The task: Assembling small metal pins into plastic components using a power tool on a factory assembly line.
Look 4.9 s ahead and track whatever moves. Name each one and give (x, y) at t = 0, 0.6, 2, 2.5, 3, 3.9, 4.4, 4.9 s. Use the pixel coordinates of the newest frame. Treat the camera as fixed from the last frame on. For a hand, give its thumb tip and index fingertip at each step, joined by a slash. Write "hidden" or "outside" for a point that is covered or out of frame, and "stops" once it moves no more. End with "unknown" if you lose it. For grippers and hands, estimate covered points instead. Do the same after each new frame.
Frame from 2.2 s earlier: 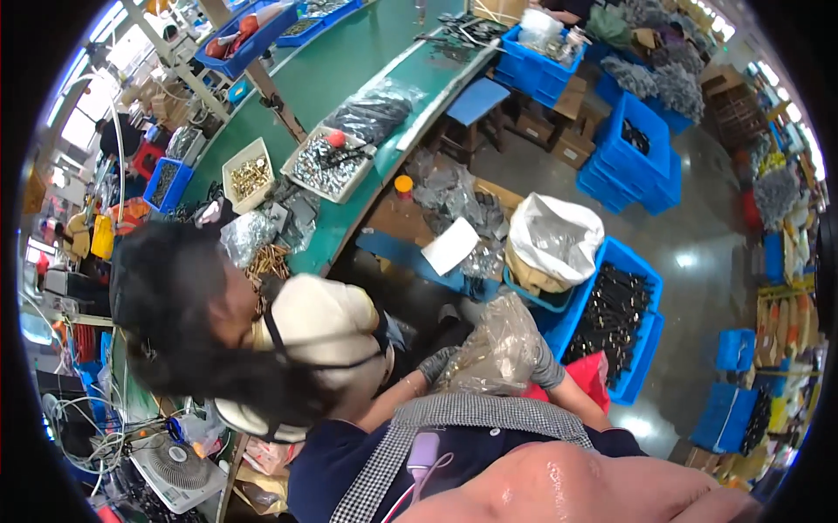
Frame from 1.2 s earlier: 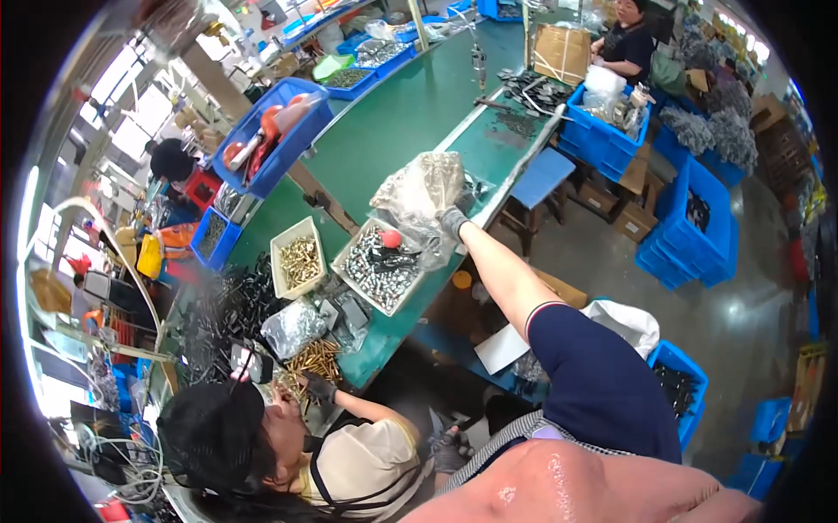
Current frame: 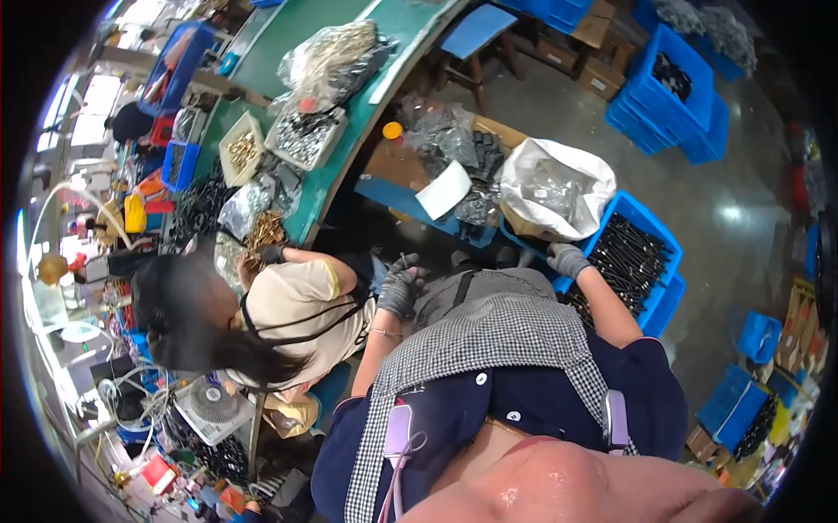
blue-topped stool: (478, 31) (478, 31) (478, 31) (478, 31) (478, 31) (506, 44) (500, 90) hidden
left hand: (415, 268)/(415, 256) (385, 288)/(385, 273) (418, 63)/(415, 63) (408, 57)/(406, 66) (407, 53)/(403, 64) (411, 55)/(410, 62) (409, 54)/(408, 59) (422, 52)/(420, 55)
right hand: (550, 259)/(551, 251) (591, 287)/(589, 284) outside outside outside (495, 30)/(492, 24) (518, 90)/(513, 90) outside

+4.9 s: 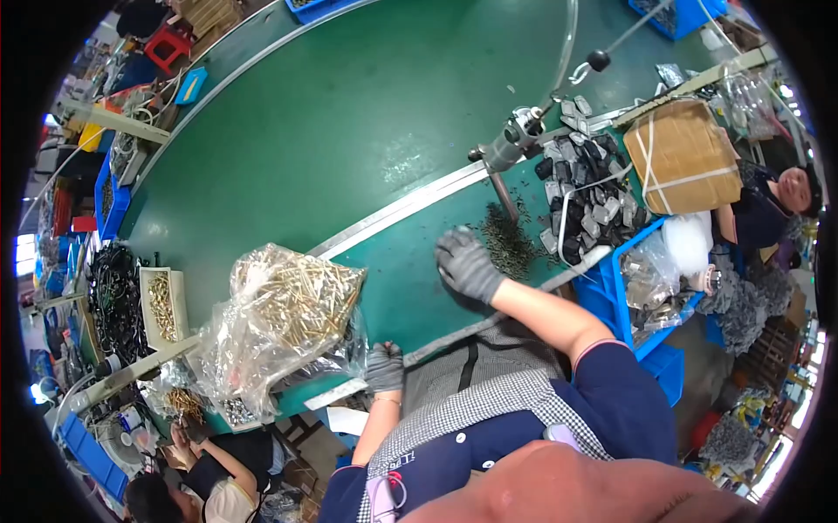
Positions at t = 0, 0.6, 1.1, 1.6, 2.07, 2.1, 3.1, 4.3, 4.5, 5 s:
gray pneumatic screwdriver: (512, 141) (512, 141) (512, 141) (512, 141) (512, 141) (508, 144) (459, 331) (441, 303) (466, 236) (500, 208)
black socket bit: hidden hidden hidden hidden hidden hidden (420, 262) (420, 262) (420, 262) (430, 238)
pile of small dark screws: (507, 241) (504, 242) (506, 207) (521, 215) (540, 226) stops
small hammer: (500, 190) (500, 190) (500, 190) (519, 178) stops
left hand: (391, 346)/(387, 350) (376, 348)/(374, 353) (377, 346)/(373, 352) (380, 345)/(377, 354) (399, 316)/(388, 322) (405, 306)/(393, 310) (433, 313)/(427, 300) (451, 282)/(422, 256) (400, 289)/(378, 269) (419, 245)/(411, 237)
right hand: (444, 265)/(445, 254) (478, 304)/(471, 295) (516, 221)/(514, 215) (485, 193)/(481, 186) (508, 154)/(515, 107) (503, 155)/(502, 103) (458, 319)/(428, 290) (416, 316)/(411, 268) (436, 246)/(440, 202) (477, 225)/(474, 184)

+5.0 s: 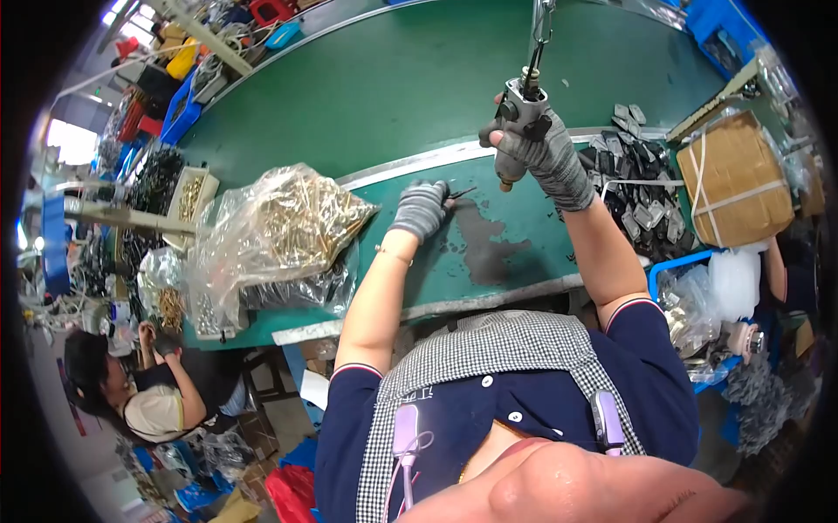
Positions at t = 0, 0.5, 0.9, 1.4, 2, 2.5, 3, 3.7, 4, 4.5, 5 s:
clear plastic bag of brass bolts: (281, 229) (281, 229) (281, 229) (281, 229) (281, 229) (281, 229) (281, 229) (274, 214) (279, 166) (297, 120) (297, 120)
gray pneumatic screwdriver: (520, 128) (494, 107) (470, 146) (481, 142) (494, 140) (506, 117) (508, 111) (504, 68) stops
black socket bit: (457, 195) (465, 196) (476, 211) (483, 212) (489, 213) (487, 195) (485, 177) (473, 122) stops
left hand: (446, 204)/(440, 195) (464, 209)/(467, 202) (493, 231)/(491, 229) (501, 218)/(499, 229) (513, 229)/(516, 221) (529, 205)/(525, 153) (435, 205)/(431, 177) (348, 194)/(331, 166) (340, 106)/(335, 98) (275, 62)/(267, 59) (231, 168)/(224, 178)
right hand: (490, 135)/(497, 104) (466, 120)/(474, 90) (485, 136)/(471, 97) (510, 126)/(479, 90) (519, 145)/(488, 109) (478, 150)/(483, 113) (491, 122)/(497, 98) (507, 200)/(515, 179) (466, 208)/(475, 189) (429, 215)/(432, 201) (442, 217)/(447, 213)

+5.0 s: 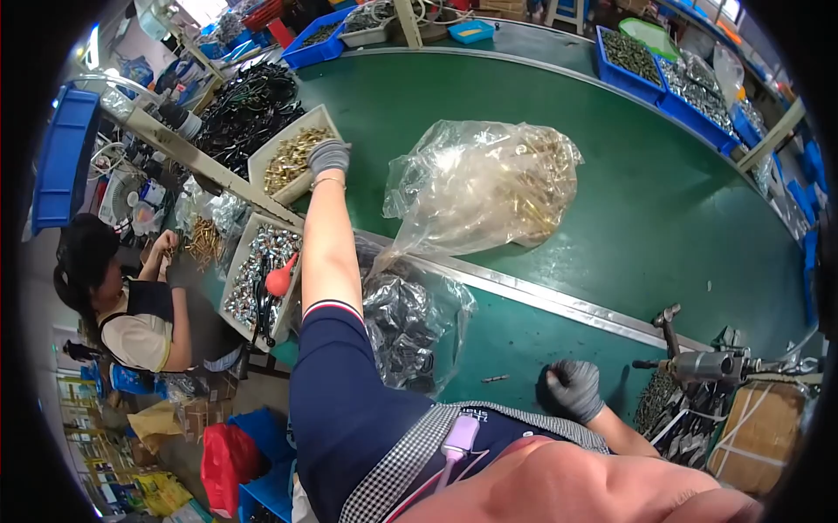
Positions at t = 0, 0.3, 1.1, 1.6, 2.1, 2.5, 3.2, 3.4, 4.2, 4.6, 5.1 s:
clear plastic bag of brass bolts: (487, 183) (516, 183) (612, 150) (619, 163) stops
cream plastic tray: (296, 157) (371, 147) (466, 187) (506, 203) (616, 281) (618, 288) (593, 316) (572, 328) (401, 148) (343, 152) (343, 152)
heap of brass bolts: (293, 160) (370, 150) (483, 198) (508, 210) (607, 295) (598, 323) (566, 364) (551, 382) (553, 358) stops
left hand: (357, 143)/(344, 147) (438, 145)/(431, 146) (467, 179)/(459, 177) (437, 195)/(427, 183) (553, 271)/(547, 264) (546, 291)/(540, 284) (507, 324)/(507, 313) (494, 319)/(495, 305) (375, 206)/(374, 212) (463, 365)/(464, 352) (555, 406)/(561, 396)
right hand: (554, 369)/(558, 365) (499, 246)/(498, 233) (563, 190)/(573, 182) (576, 217)/(582, 206) (667, 310)/(673, 301) (659, 338)/(663, 330) (632, 376)/(638, 372) (621, 382)/(625, 377) (625, 342)/(642, 322) (628, 368)/(633, 360) (602, 413)/(608, 400)

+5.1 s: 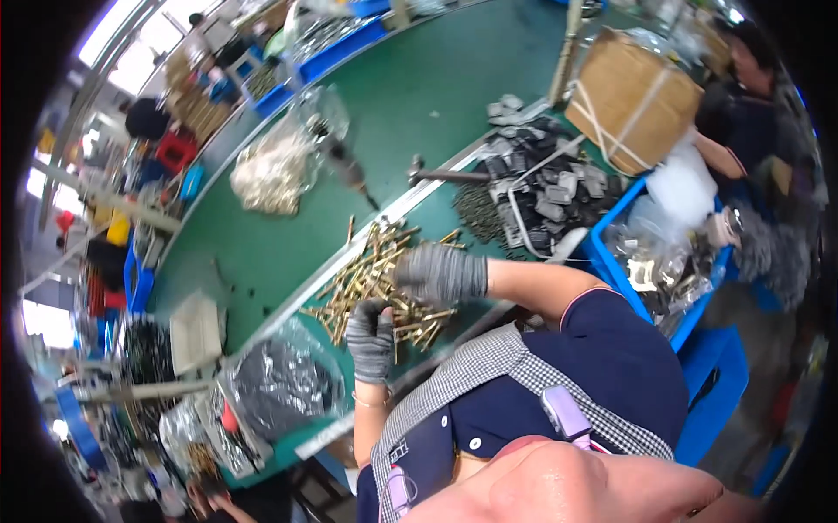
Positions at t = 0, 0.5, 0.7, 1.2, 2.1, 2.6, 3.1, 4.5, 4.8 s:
heap of brass bolts: (380, 281) (380, 281) (380, 281) (380, 288) (352, 311) (352, 311) (352, 311) (344, 309) (330, 326)
left hand: (390, 311)/(383, 303) (405, 311)/(391, 292) (412, 304)/(402, 291) (467, 300)/(463, 290) (373, 353)/(373, 352) (357, 349)/(353, 347) (372, 363)/(371, 359) (441, 288)/(438, 279) (414, 315)/(414, 309)
right hand: (406, 278)/(403, 267) (589, 23)/(592, 27) (577, 35)/(577, 35) (434, 262)/(428, 241) unknown

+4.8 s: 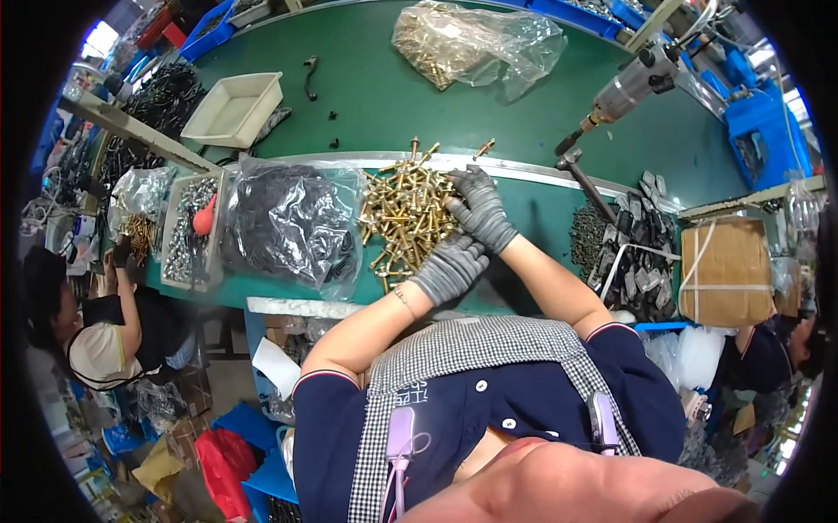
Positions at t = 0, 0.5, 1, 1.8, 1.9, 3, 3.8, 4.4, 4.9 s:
clear plastic bag of brass bolts: (474, 47) (474, 47) (474, 47) (474, 47) (474, 47) (480, 48) (496, 98) (516, 113) (532, 113)
heap of brass bolts: (409, 212) (367, 210) (394, 213) stops
single brass bolt: (484, 149) (484, 149) (491, 172) (502, 238) (505, 244) (474, 216) (432, 69) (487, 109) (536, 215)
left hand: (480, 265)/(481, 258) (423, 263)/(429, 254) (459, 221)/(465, 212) (493, 238)/(489, 216) (501, 250)/(498, 230) (483, 227)/(479, 234) (447, 79)/(447, 78) (506, 114)/(504, 105) (516, 210)/(520, 205)
right hand: (448, 204)/(452, 178) (405, 180)/(407, 158) (499, 170)/(498, 163) (508, 237)/(506, 226) (513, 245)/(510, 235) (538, 76)/(538, 59) (496, 210)/(485, 184) (537, 149)/(539, 127) (588, 146)/(586, 140)

